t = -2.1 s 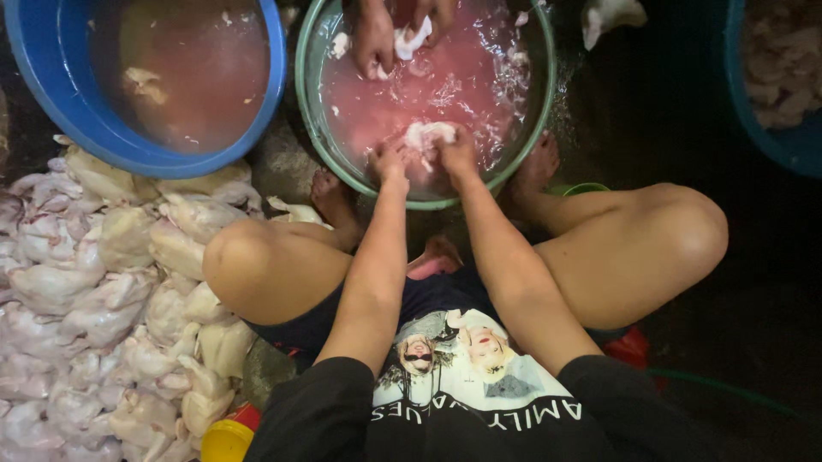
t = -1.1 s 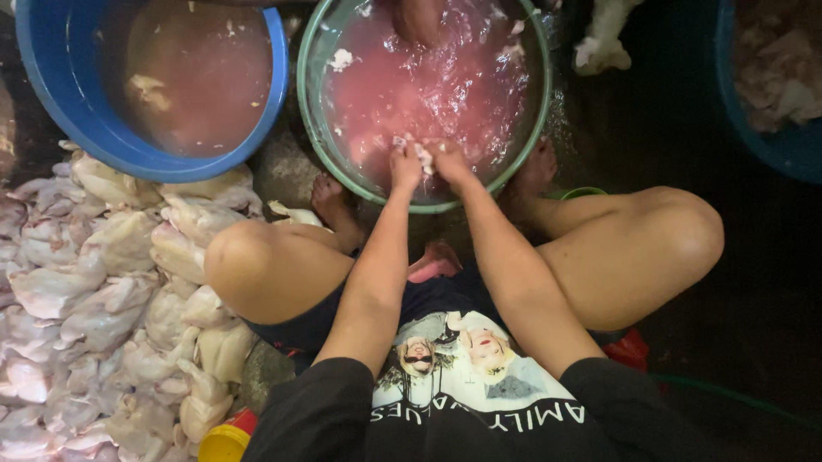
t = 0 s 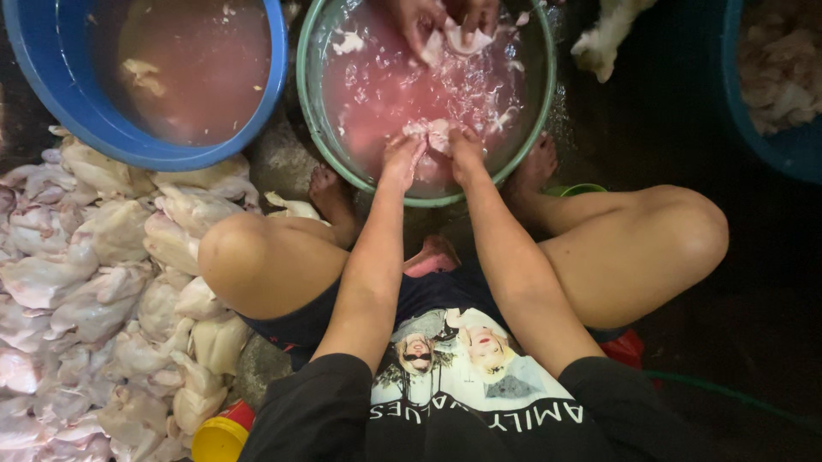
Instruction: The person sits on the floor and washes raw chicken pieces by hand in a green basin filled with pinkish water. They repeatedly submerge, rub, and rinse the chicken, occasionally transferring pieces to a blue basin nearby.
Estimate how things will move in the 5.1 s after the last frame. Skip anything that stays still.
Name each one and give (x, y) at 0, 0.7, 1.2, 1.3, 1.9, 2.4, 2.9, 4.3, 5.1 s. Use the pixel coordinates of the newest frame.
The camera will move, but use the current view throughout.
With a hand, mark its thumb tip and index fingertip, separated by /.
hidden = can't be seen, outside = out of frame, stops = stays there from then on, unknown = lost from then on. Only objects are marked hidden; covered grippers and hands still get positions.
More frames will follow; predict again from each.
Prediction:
pale pink raw chicken piece: (433, 136) (434, 154) (435, 159) (436, 160) (438, 155) (434, 153) (435, 154) (435, 163) (418, 137)
left hand: (420, 128)/(414, 120) (440, 142)/(425, 120) (434, 134)/(436, 136) (431, 138)/(430, 141) (412, 122)/(405, 118) (427, 127)/(431, 126) (436, 135)/(438, 139) (442, 145)/(448, 155) (419, 121)/(427, 134)
right hand: (449, 121)/(445, 117) (433, 125)/(431, 138) (433, 126)/(430, 138) (431, 128)/(426, 136) (441, 120)/(441, 131) (432, 127)/(429, 131) (436, 128)/(437, 136) (442, 118)/(434, 127) (438, 108)/(424, 128)

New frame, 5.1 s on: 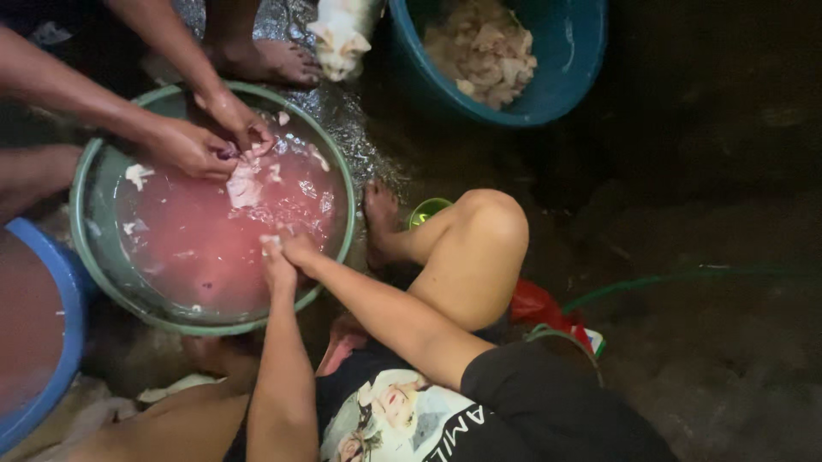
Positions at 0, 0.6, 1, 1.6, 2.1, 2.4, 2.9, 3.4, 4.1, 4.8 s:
pale pink raw chicken piece: (272, 244) (466, 22) hidden hidden hidden hidden hidden hidden hidden hidden
whitish flap of raw chicken skin: hidden hidden (277, 244) (286, 236) (287, 238) (291, 224) (305, 217) (317, 218) (322, 222) (311, 246)
left hand: (265, 230)/(282, 234) (304, 247)/(280, 251) (286, 227)/(271, 213) (285, 221)/(284, 223) (274, 221)/(277, 219) (282, 213)/(281, 213) (310, 206)/(311, 202) (316, 206)/(331, 211) (324, 220)/(334, 228) (298, 226)/(316, 230)
right hand: (271, 213)/(271, 234) (420, 83)/(447, 74) (252, 228)/(256, 215) (288, 221)/(281, 221) (279, 211)/(282, 197) (282, 210)/(292, 212) (295, 179)/(294, 196) (308, 175)/(318, 193) (326, 156)/(326, 168) (285, 212)/(303, 221)

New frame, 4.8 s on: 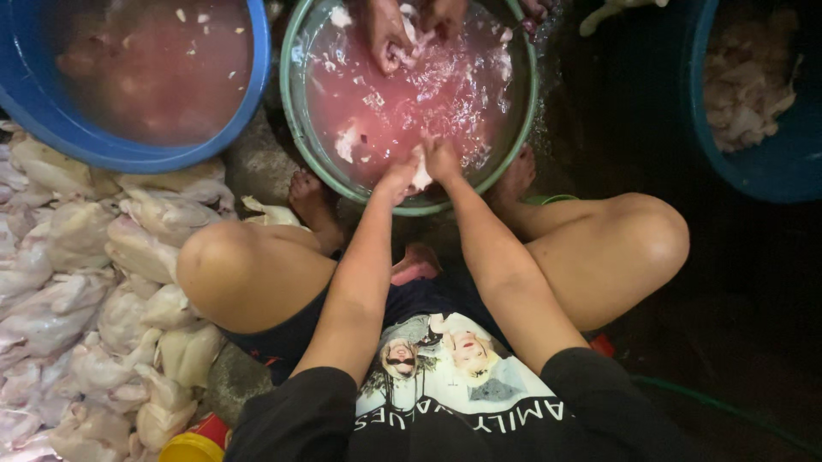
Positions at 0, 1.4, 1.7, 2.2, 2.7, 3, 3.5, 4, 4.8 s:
whitish flap of raw chicken skin: (420, 172) (426, 170) (422, 180) (433, 163) (428, 157) (397, 152) (411, 163) (411, 160) (391, 151)
left hand: (422, 148)/(432, 161) (422, 146)/(426, 150) (420, 147)/(427, 151) (426, 147)/(426, 153) (420, 138)/(421, 145) (372, 134)/(379, 134) (389, 135)/(395, 143) (404, 146)/(403, 145) (391, 141)/(401, 144)
right hand: (421, 129)/(428, 146) (441, 120)/(435, 132) (429, 123)/(407, 141) (448, 124)/(431, 131) (445, 122)/(440, 129) (411, 133)/(403, 136) (425, 124)/(425, 140) (408, 130)/(413, 145) (391, 141)/(389, 153)

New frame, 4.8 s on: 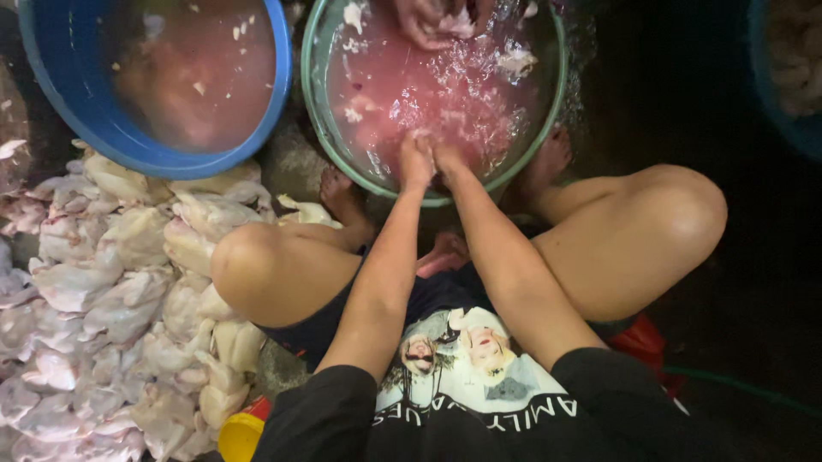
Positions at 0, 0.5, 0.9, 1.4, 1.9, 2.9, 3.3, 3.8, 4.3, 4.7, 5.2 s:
whitish flap of raw chicken skin: (423, 139) (444, 138) (414, 130) (451, 143) (416, 134) (429, 149) (433, 141) (422, 146) (393, 139) (423, 138) (420, 138)
left hand: (422, 129)/(433, 131) (428, 118)/(432, 116) (406, 125)/(406, 127) (450, 127)/(449, 125) (411, 125)/(410, 129) (421, 128)/(425, 128) (423, 117)/(425, 121) (396, 118)/(403, 128) (363, 118)/(376, 122) (421, 115)/(422, 125) (407, 123)/(408, 120)
right hand: (422, 128)/(422, 141) (495, 108)/(476, 100) (409, 121)/(404, 130) (479, 111)/(456, 115) (417, 125)/(412, 140) (435, 115)/(437, 122) (432, 117)/(422, 114) (468, 104)/(465, 101) (466, 95)/(456, 100) (427, 115)/(418, 122) (438, 105)/(421, 110)

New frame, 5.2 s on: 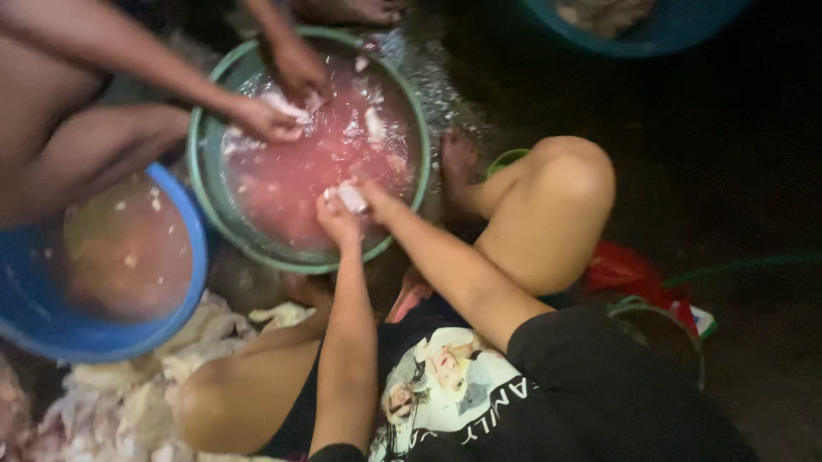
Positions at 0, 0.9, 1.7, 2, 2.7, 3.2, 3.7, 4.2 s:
whitish flap of raw chicken skin: (351, 198) (344, 190) outside hidden hidden hidden hidden hidden
left hand: (333, 191)/(334, 188) (314, 178)/(319, 182) (382, 188)/(358, 182) (383, 194)/(367, 189) (348, 179)/(336, 178) (356, 182)/(354, 176) (349, 185)/(345, 181) (359, 182)/(348, 172)
right hand: (349, 165)/(339, 175) (380, 150)/(373, 142) outside (455, 65)/(471, 60) (355, 178)/(351, 160) (358, 185)/(350, 166) (357, 188)/(355, 182) (362, 186)/(351, 174)

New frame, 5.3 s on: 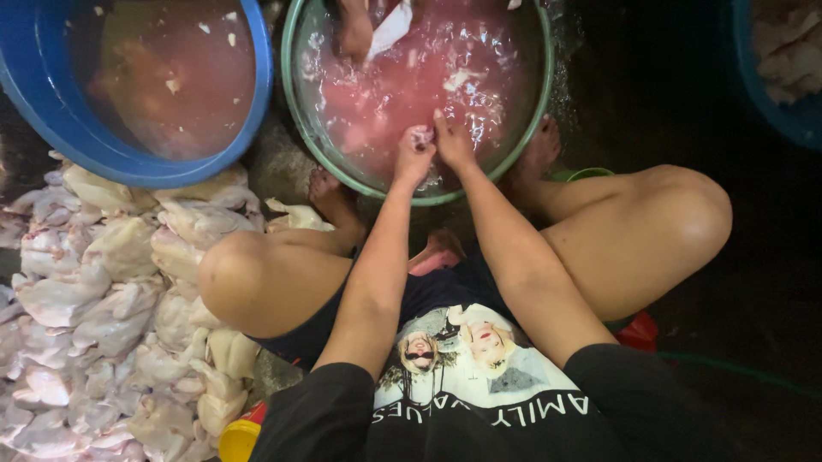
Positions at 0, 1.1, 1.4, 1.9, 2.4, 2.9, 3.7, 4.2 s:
left hand: (437, 136)/(430, 117) (433, 129)/(430, 111) (428, 123)/(428, 112) (431, 127)/(436, 119) (418, 121)/(418, 131) (421, 121)/(427, 133) (436, 130)/(441, 117) (437, 132)/(435, 123)
right hand: (435, 108)/(436, 134) (432, 124)/(424, 117) (430, 125)/(422, 122) (433, 122)/(424, 120) (414, 133)/(403, 125) (417, 128)/(418, 130) (425, 118)/(429, 107) (442, 102)/(440, 98)

